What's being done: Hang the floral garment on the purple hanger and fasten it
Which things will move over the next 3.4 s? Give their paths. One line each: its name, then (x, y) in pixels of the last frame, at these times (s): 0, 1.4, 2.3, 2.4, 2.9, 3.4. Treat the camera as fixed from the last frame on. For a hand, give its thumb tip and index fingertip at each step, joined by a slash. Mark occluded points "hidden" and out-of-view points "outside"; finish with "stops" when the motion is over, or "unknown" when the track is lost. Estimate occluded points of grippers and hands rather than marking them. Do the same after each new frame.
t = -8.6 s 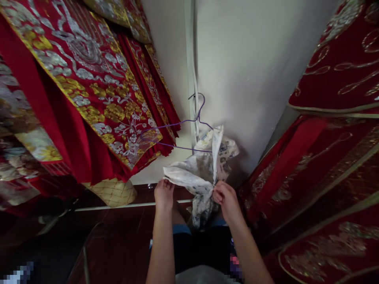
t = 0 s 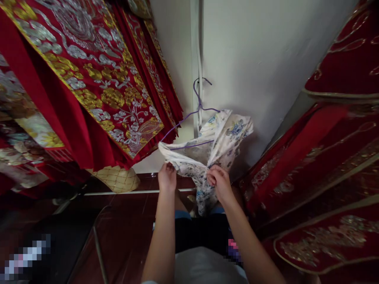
white floral garment: (206, 162) (215, 213) (189, 170) (192, 170) (198, 171) (212, 167)
purple wire hanger: (198, 121) (198, 121) (198, 121) (198, 121) (209, 120) (208, 118)
right hand: (208, 171)/(213, 176) (221, 201)/(217, 196) (211, 139)/(212, 142) (216, 140)/(217, 144) (217, 142)/(218, 148) (238, 130)/(241, 115)

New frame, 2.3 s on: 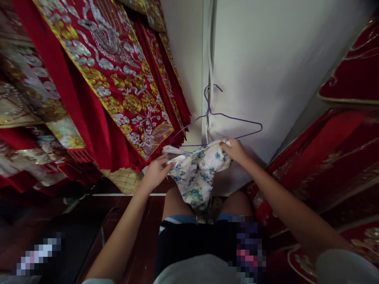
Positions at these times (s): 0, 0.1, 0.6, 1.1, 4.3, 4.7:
white floral garment: (198, 174) (202, 174) (208, 175) (222, 171) (212, 155) (210, 167)
purple wire hanger: (212, 126) (212, 126) (223, 125) (220, 122) (229, 102) (217, 124)
left hand: (176, 164)/(172, 168) (177, 160)/(173, 166) (192, 143)/(189, 144) (193, 142)/(192, 131) (173, 161)/(180, 159) (190, 178)/(187, 174)
right hand: (221, 143)/(221, 147) (225, 145)/(226, 149) (227, 146)/(227, 152) (248, 135)/(250, 120) (277, 124)/(275, 126) (271, 148)/(273, 146)

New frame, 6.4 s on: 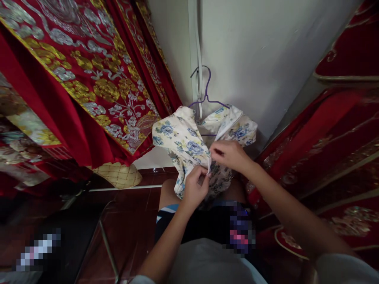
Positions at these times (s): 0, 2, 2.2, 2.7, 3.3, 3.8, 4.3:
white floral garment: (200, 150) (208, 155) (209, 160) (213, 188) (212, 183) (197, 156) (200, 163)
left hand: (208, 174)/(208, 178) (173, 157)/(173, 160) (190, 161)/(191, 162) (214, 170)/(211, 158) (203, 191)/(201, 189) (161, 152)/(163, 156) (166, 137)/(165, 141)
right hand: (214, 152)/(213, 156) (212, 169)/(213, 175) (219, 171)/(219, 177) (227, 161)/(208, 169) (213, 168)/(216, 170) (210, 117)/(217, 126) (218, 128)/(223, 136)

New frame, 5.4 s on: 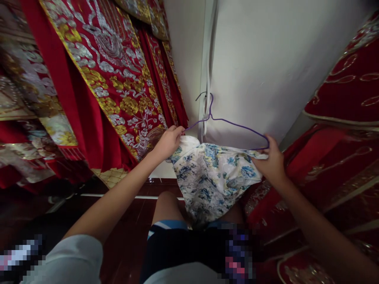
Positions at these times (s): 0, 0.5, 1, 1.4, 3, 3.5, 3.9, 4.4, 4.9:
white floral garment: (212, 177) (214, 171) (216, 170) (223, 169) hidden (193, 172) (191, 167) (190, 170) (195, 167)
purple wire hanger: (218, 130) (213, 127) (212, 127) (214, 121) hidden (202, 130) stops
left hand: (180, 135)/(186, 135) (169, 137)/(169, 133) (172, 153)/(166, 142) (172, 150)/(163, 135) unknown

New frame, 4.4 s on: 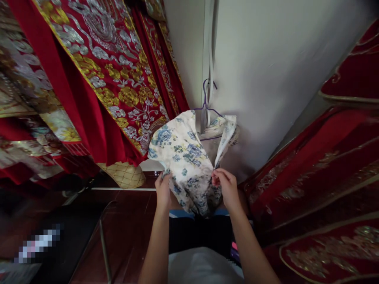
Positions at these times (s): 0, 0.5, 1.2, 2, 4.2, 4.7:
white floral garment: (194, 162) (199, 158) (200, 156) (198, 158) (212, 187) (221, 189)
left hand: (172, 174)/(168, 172) (205, 180)/(206, 177) (208, 181)/(210, 180) (203, 182)/(203, 183) (214, 171)/(214, 178) (209, 185)/(213, 185)
right hand: (213, 172)/(212, 178) (206, 180)/(202, 185) (209, 173)/(205, 178) (207, 125)/(204, 129) unknown

